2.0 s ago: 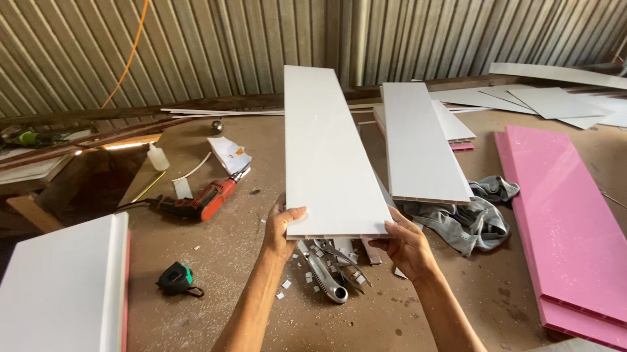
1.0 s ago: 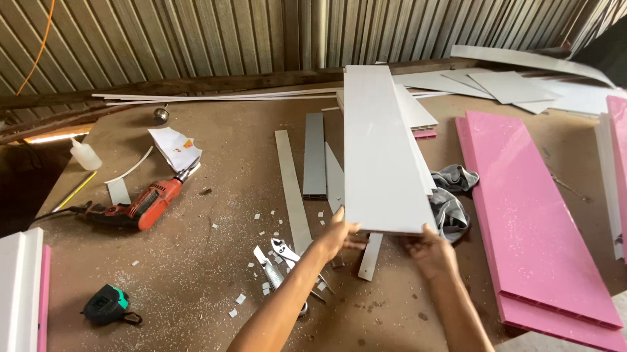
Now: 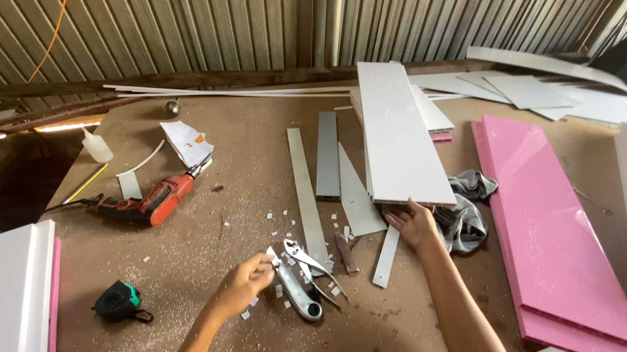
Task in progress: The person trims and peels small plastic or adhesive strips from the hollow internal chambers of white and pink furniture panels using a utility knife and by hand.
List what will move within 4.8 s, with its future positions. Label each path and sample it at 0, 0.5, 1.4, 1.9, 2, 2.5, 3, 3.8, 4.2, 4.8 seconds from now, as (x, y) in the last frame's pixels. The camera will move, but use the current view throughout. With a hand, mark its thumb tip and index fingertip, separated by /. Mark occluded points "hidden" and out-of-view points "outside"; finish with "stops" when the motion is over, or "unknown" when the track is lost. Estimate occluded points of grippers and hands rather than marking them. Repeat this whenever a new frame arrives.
pink hollow panel: (547, 203) (547, 203) (547, 203) (546, 210) (548, 210) (558, 215) (564, 221) (277, 200) (238, 191) (225, 149)
left hand: (275, 277)/(279, 266) (279, 303)/(278, 283) (285, 312)/(282, 286) (285, 316)/(282, 293) (284, 316)/(281, 289) (281, 311)/(281, 291) (280, 306)/(281, 286) (259, 317)/(263, 275) (211, 264)/(215, 245) (237, 188)/(226, 174)
right hand: (409, 203)/(402, 201) (412, 190)/(396, 204) (529, 229)/(570, 233) (595, 297)/(615, 322) (600, 290)/outside (621, 293)/(617, 318) outside (362, 303)/(345, 259) (293, 262)/(287, 250) (309, 255)/(309, 243)

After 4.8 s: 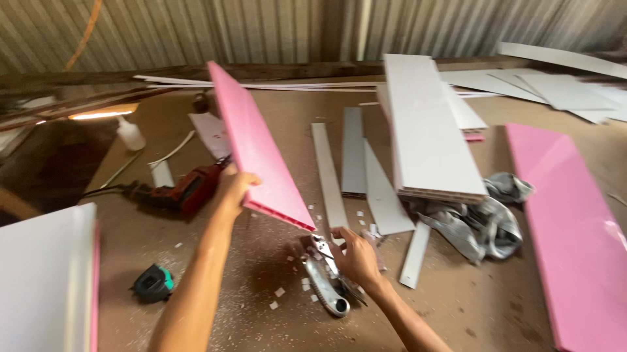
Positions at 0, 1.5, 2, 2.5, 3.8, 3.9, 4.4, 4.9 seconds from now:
pink hollow panel: (253, 142) (269, 131) (265, 129) (261, 131) (261, 131) (260, 131) (263, 129) (263, 127)
metal pliers: (328, 258) (331, 251) (332, 245) (309, 249) (308, 246) (308, 247) (307, 241) (308, 241)
left hand: (264, 181)/(253, 167) (298, 180)/(291, 185) (301, 179)/(295, 190) (302, 176)/(294, 190) (305, 179)/(283, 173) (309, 186)/(288, 178) (305, 174)/(297, 173) (306, 176)/(294, 174)
right hand: (332, 250)/(333, 238) (336, 265)/(340, 267) (331, 277)/(338, 258) (316, 277)/(307, 268) (314, 271)/(303, 260) (313, 268)/(304, 259) (307, 257)/(300, 252) (305, 254)/(302, 252)

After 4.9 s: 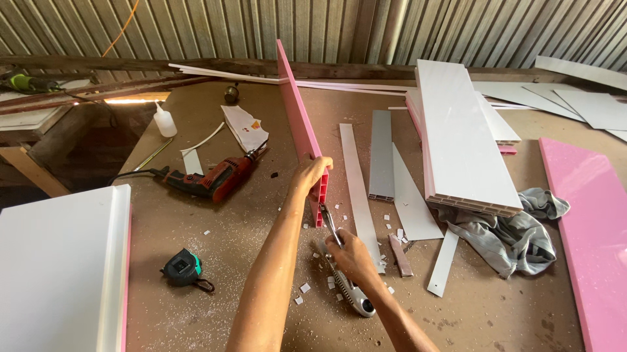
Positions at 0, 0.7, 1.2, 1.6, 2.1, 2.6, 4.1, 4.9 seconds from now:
metal pliers: (335, 239) (333, 236) (333, 237) (333, 228) (330, 238) (337, 219) (333, 238) (336, 224)
right hand: (330, 252)/(327, 249) (330, 242)/(333, 231) (331, 242)/(330, 236) (324, 243)/(331, 239) (326, 252)/(333, 247) (344, 244)/(344, 246) (324, 235)/(332, 242) (334, 237)/(338, 236)

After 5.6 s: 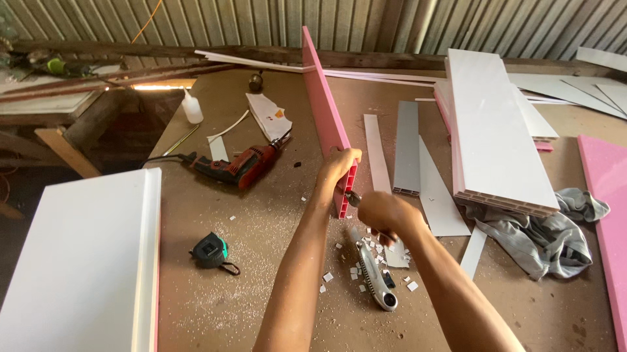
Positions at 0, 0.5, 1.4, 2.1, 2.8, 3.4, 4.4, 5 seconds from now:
metal pliers: (364, 206) (350, 248) (364, 252) (361, 231) (356, 225) (352, 226) (358, 215) (357, 218)
right hand: (361, 222)/(367, 236) (352, 269)/(356, 269) (373, 286)/(350, 263) (363, 264)/(350, 237) (352, 226)/(357, 234) (352, 231)/(353, 238) (353, 225)/(358, 228) (354, 230)/(354, 231)

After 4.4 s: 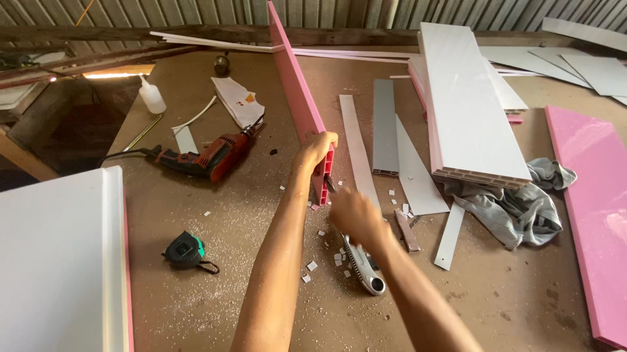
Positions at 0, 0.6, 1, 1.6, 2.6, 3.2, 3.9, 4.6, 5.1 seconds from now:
metal pliers: (338, 200) (338, 204) (339, 192) (339, 192) (332, 213) (331, 214) (337, 214) (336, 210) (337, 183)
right hand: (334, 211)/(339, 214) (335, 216)/(335, 217) (340, 205)/(341, 206) (337, 210)/(342, 213) (331, 231)/(334, 230) (331, 226)/(336, 228) (335, 221)/(341, 224) (340, 219)/(343, 219) (341, 200)/(345, 210)

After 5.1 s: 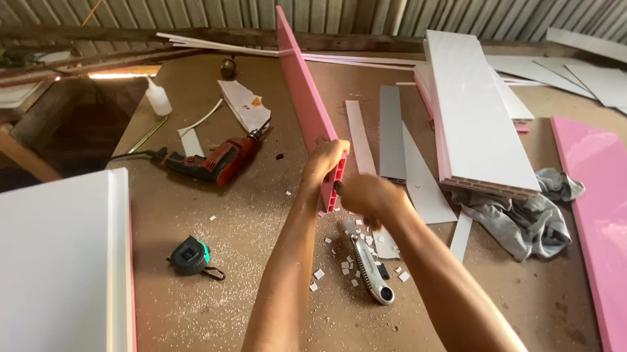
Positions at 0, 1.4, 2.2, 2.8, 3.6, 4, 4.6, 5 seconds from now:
pink hollow panel: (308, 100) (315, 102) (308, 103) (305, 105) (308, 102) (313, 102) (316, 108) (317, 112)
metal pliers: (348, 192) (390, 213) stops
silver utility knife: (369, 269) (369, 269) (353, 239) (344, 226) (344, 225) (352, 223) (356, 231) (357, 235)
left hand: (352, 160)/(324, 152) (344, 162)/(336, 154) (352, 147)/(322, 151) (354, 157)/(320, 146) (351, 158)/(317, 147) (354, 157)/(319, 146) (345, 152)/(326, 153) (332, 159)/(317, 161)
right hand: (351, 209)/(355, 219) (366, 238)/(379, 225) (343, 220)/(345, 207) (343, 209)/(339, 197) (336, 210)/(334, 199) (339, 210)/(337, 197) (339, 212)/(333, 201) (331, 214)/(326, 199)

